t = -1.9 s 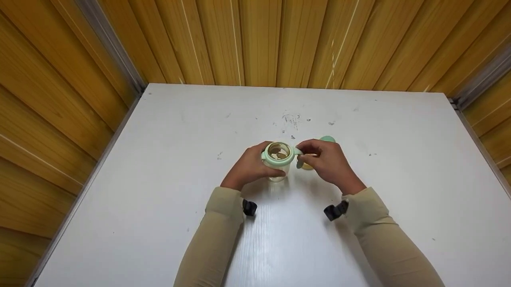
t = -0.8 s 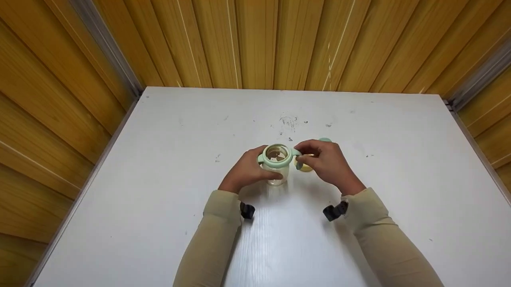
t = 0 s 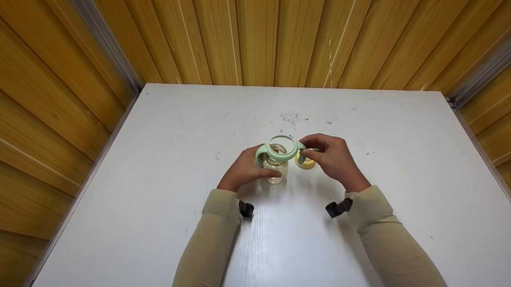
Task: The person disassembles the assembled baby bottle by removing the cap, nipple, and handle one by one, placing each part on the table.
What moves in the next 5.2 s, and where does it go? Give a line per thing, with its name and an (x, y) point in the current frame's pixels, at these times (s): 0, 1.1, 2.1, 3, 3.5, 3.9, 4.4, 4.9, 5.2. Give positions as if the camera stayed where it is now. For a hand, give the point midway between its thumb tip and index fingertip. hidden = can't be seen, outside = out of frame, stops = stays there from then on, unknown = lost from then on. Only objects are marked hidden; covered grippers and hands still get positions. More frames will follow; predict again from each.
mint green bottle handle ring: (281, 148) (294, 133) (298, 133) (303, 137) (307, 138) (311, 138) (315, 139) (319, 141) (320, 142)
right hand: (304, 150) (313, 142) (318, 148) (323, 151) (330, 151) (333, 152) (337, 152) (340, 155) (341, 156)

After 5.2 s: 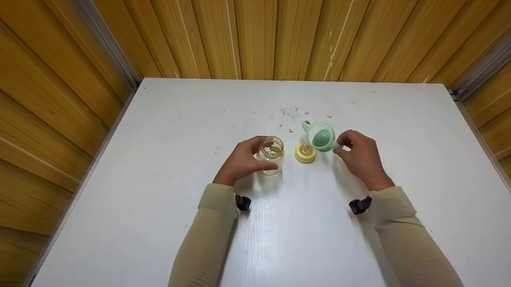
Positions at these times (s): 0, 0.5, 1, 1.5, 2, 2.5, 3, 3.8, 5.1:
left hand: (281, 157) (282, 157) (282, 157) (281, 157) (281, 157) (281, 157) (281, 158) (281, 157) (279, 146)

